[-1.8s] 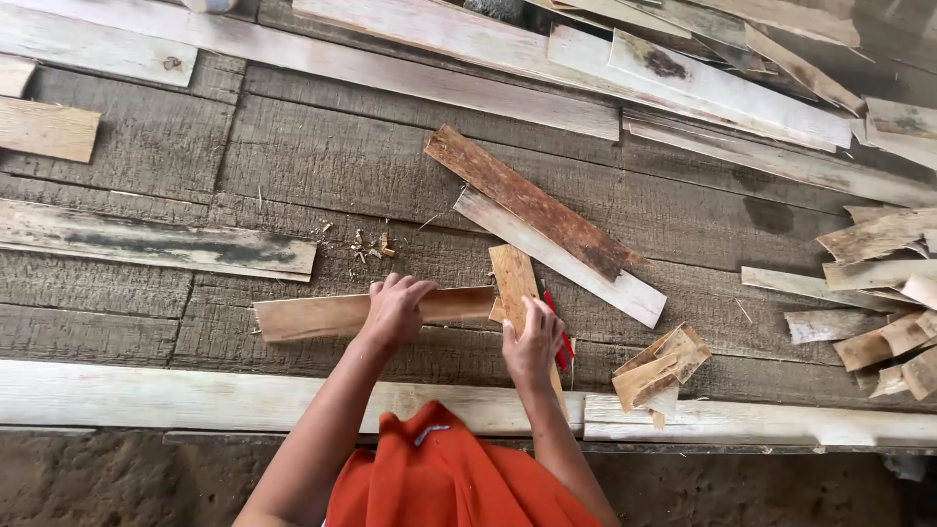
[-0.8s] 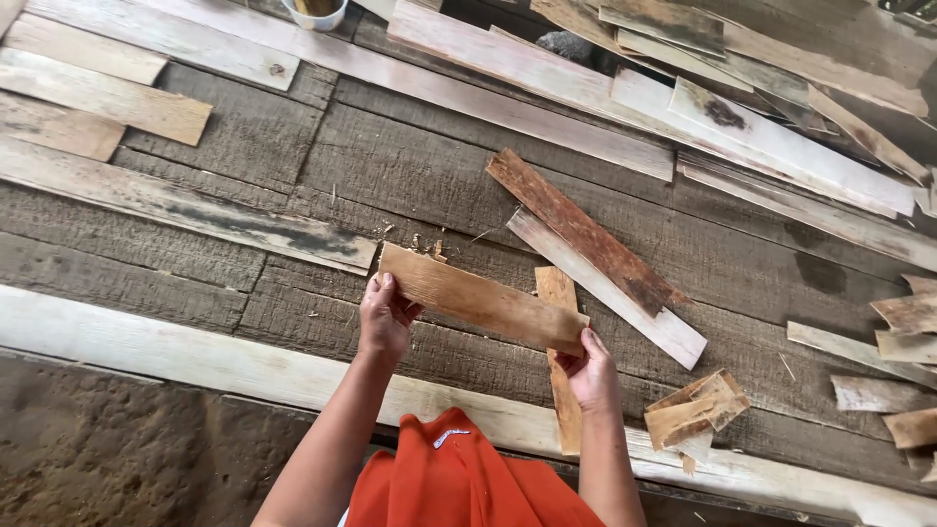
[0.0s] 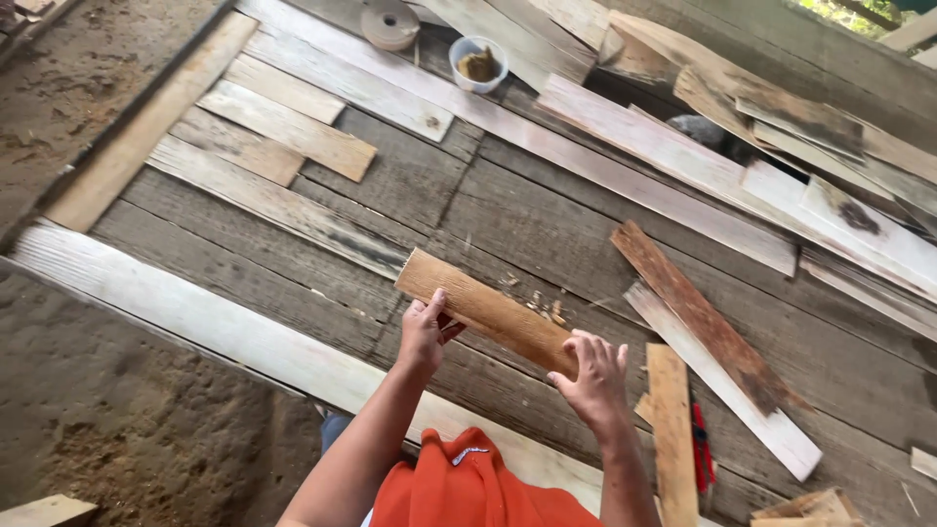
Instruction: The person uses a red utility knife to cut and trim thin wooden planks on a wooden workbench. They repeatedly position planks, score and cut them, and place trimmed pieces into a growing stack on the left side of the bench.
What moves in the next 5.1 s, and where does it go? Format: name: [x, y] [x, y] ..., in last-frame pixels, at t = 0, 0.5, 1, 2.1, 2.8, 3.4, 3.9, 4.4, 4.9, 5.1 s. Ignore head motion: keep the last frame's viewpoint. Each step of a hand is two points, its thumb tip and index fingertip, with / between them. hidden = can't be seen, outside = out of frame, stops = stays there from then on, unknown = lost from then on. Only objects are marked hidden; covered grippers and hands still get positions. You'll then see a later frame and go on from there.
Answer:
orange-brown thin plank: [495, 313] [278, 246] [225, 225] [215, 218] stops
left hand: [441, 291]/[437, 304] [240, 239]/[205, 242] [225, 236]/[194, 208] [202, 218]/[166, 180] [202, 210]/[170, 178] [199, 207]/[171, 177] [198, 206]/[164, 175] stops
right hand: [549, 378]/[565, 348] [338, 300]/[343, 254] [275, 271]/[281, 232] [254, 265]/[252, 226] [243, 252]/[239, 224] [237, 248]/[252, 224] [251, 257]/[262, 227] [245, 260]/[259, 229] [242, 251]/[253, 224] [243, 252]/[255, 225]

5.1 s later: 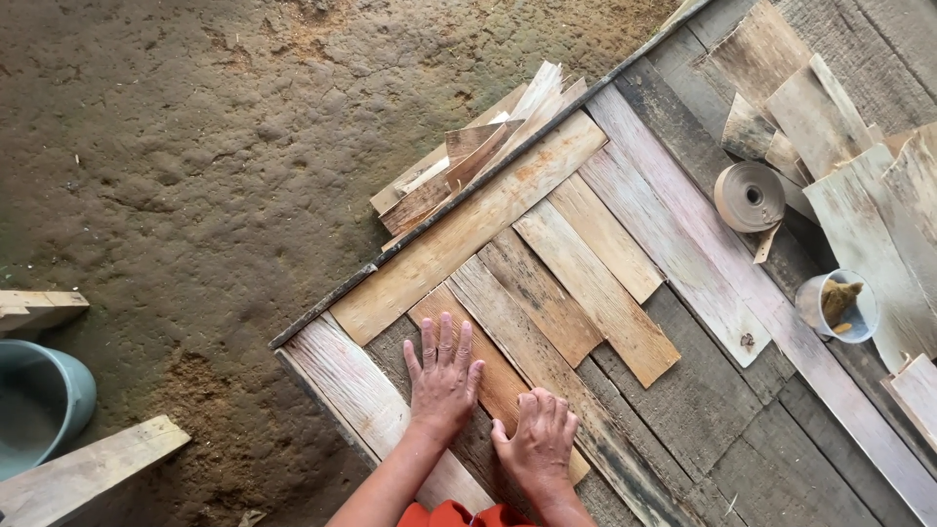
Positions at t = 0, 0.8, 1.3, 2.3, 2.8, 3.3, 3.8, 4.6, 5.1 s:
orange-brown thin plank: [496, 382] [487, 373] [478, 382] [468, 382] [474, 377] [497, 375] [490, 360] [437, 337] [437, 337]
left hand: [482, 365]/[468, 323] [490, 372]/[469, 323] [508, 359]/[511, 333] [505, 360]/[514, 329] [504, 360]/[513, 330] [493, 367]/[515, 328] [480, 356]/[502, 316] [624, 518]/[661, 503] outside
right hand: [499, 422]/[524, 400] [508, 434]/[530, 399] [543, 431]/[565, 400] [575, 480]/[592, 476] [572, 467]/[586, 460] [508, 428]/[517, 395] [521, 434]/[516, 399] outside outside

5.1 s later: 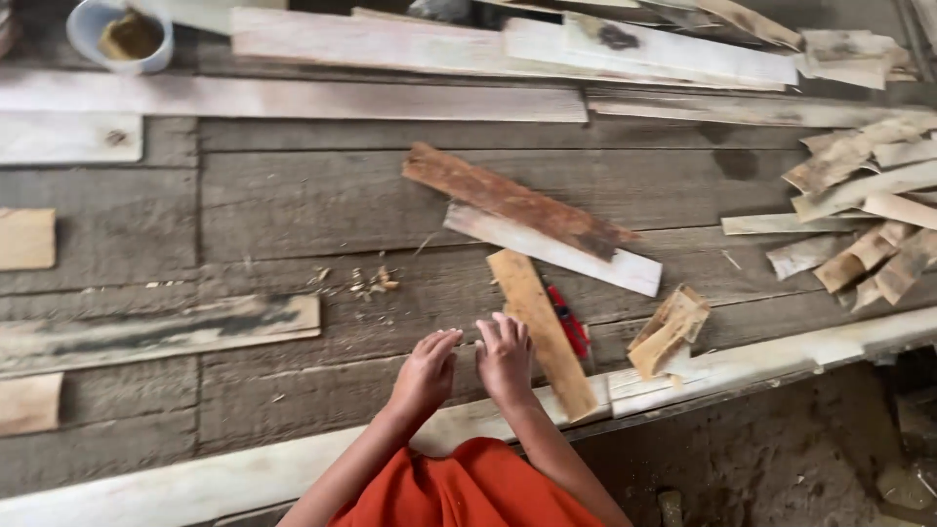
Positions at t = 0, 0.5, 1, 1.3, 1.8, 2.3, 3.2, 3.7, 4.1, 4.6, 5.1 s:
pale whitish thin plank: [553, 252] [548, 256] [548, 255] [551, 253] [565, 244] [544, 263] [376, 252] [401, 311] [366, 350] stops
narrow tan wooden slat: [543, 334] [543, 334] [543, 334] [543, 334] [543, 334] [543, 334] [543, 334] [535, 330] [549, 332] [473, 352] [450, 354]
left hand: [452, 357]/[461, 335] [488, 271]/[505, 239] [484, 259]/[503, 230] [491, 249]/[504, 227] [502, 223]/[519, 196] [479, 235]/[477, 227] [391, 242]/[397, 222] [432, 345]/[409, 281] [396, 380]/[379, 315] [412, 355]/[409, 305] [425, 335]/[424, 312]
right hand: [481, 347]/[479, 327] [533, 287]/[531, 269] [540, 255]/[535, 242] [536, 259]/[530, 236] [556, 239]/[549, 223] [543, 232]/[534, 215] [519, 322]/[506, 306] [509, 337]/[530, 312] [526, 327]/[541, 297] [456, 362]/[473, 325] [432, 368]/[446, 330]

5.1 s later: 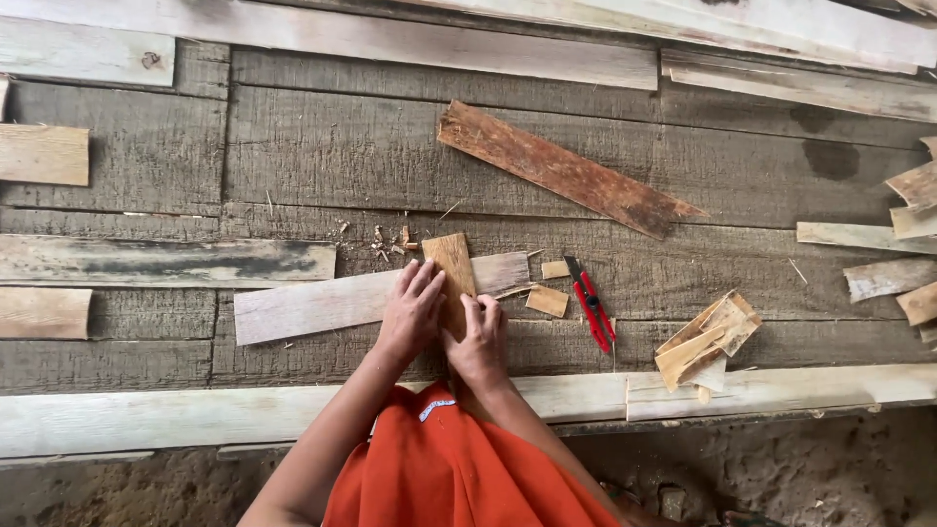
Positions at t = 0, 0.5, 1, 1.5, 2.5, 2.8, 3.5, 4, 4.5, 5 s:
red utility knife: [590, 305] [587, 284] [491, 319] [489, 322] [501, 326] [497, 332] [493, 336] [501, 351] [497, 341] [491, 343]
left hand: [441, 298]/[443, 275] [455, 313]/[443, 270] [453, 326]/[446, 272] stops
right hand: [443, 332]/[463, 297] [584, 302]/[596, 283] [473, 344]/[489, 334] [471, 344]/[487, 330] [486, 345]/[494, 340] [486, 348]/[495, 345] [480, 352]/[490, 350] [480, 353]/[489, 349] [480, 354]/[490, 348] [474, 359]/[489, 351]

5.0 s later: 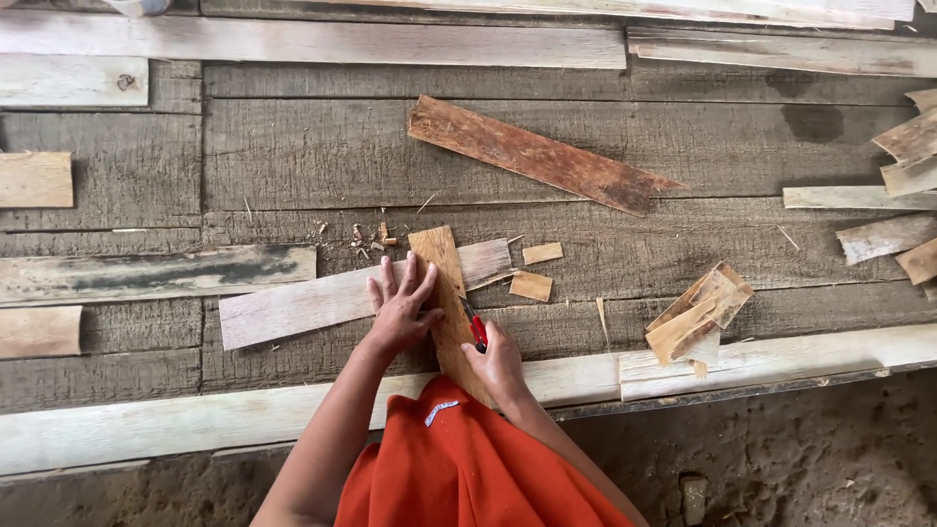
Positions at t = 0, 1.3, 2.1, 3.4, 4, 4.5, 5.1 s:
red utility knife: [477, 331] [465, 271] [462, 268] [461, 265] [471, 305] [465, 256] [460, 263]
right hand: [463, 350]/[478, 340] [464, 284]/[473, 274] [460, 284]/[468, 274] [457, 277]/[467, 275] [474, 322]/[479, 320] [463, 273]/[470, 273] [459, 275]/[466, 276]

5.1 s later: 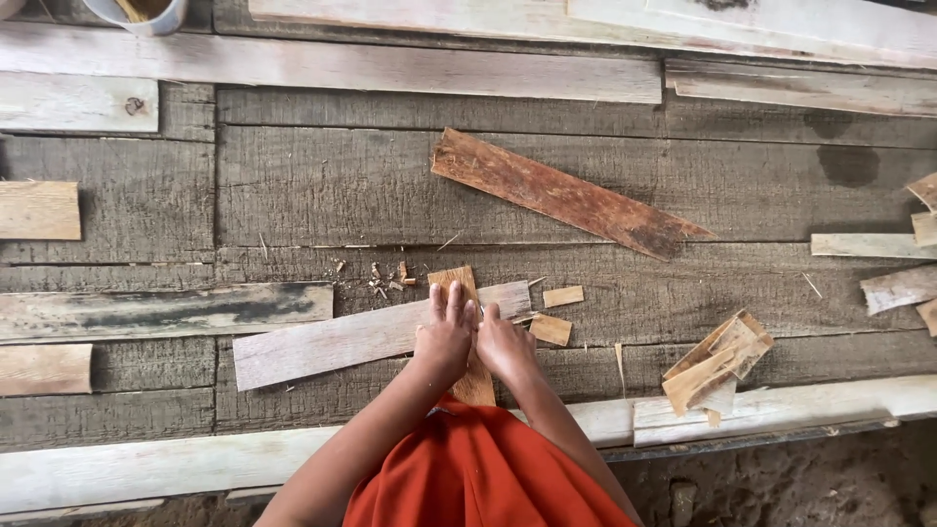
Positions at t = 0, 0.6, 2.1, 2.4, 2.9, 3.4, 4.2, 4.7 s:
red utility knife: [480, 312] hidden [484, 305] [482, 304] [481, 319] [496, 328] [482, 303] [483, 319]
right hand: [479, 326]/[485, 324] [492, 359]/[497, 357] [481, 318]/[490, 312] [478, 315]/[487, 310] [481, 334]/[488, 331] [498, 345]/[501, 343] [477, 317]/[484, 317] [481, 334]/[488, 334]

